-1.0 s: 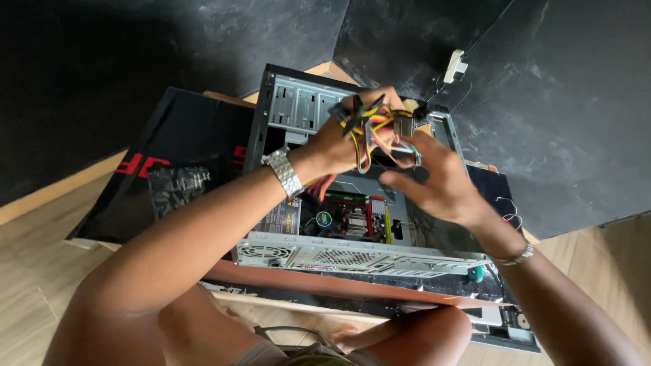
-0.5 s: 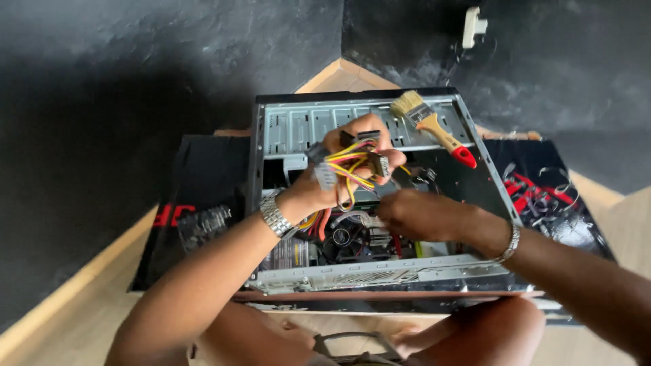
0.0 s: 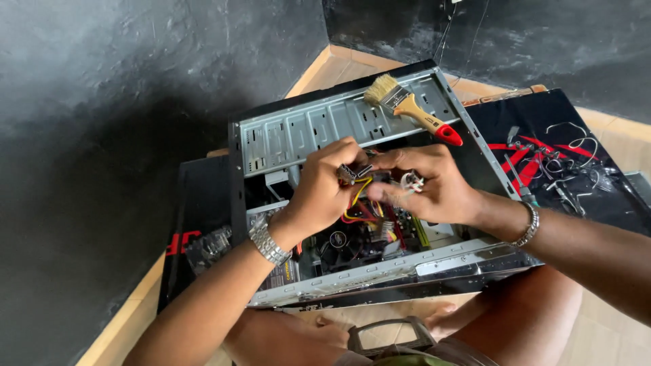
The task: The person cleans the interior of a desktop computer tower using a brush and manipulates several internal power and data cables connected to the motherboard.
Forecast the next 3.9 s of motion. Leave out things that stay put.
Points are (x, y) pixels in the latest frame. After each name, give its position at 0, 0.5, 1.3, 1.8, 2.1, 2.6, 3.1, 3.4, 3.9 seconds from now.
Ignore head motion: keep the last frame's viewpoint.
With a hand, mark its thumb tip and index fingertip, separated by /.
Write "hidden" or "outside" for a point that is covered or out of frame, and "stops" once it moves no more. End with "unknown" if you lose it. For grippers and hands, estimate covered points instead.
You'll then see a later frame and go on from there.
bundle of multicolored power cables: (364, 191) (363, 179) (378, 210) (372, 192) (335, 151) (334, 146) (314, 164) (298, 139) (271, 141)
left hand: (384, 178)/(364, 170) (364, 146)/(367, 136) (383, 221)/(373, 222) (385, 189)/(380, 200) (335, 135)/(339, 152) (335, 135)/(319, 150) (327, 148)/(349, 143) (296, 121)/(315, 130) (254, 110)/(271, 127)
right hand: (365, 192)/(367, 164) (373, 187)/(372, 145) (390, 212)/(376, 198) (421, 201)/(412, 173) (388, 274)/(400, 257) (396, 259)/(404, 255) (363, 200)/(390, 199) (332, 125)/(321, 132) (272, 189)/(274, 148)

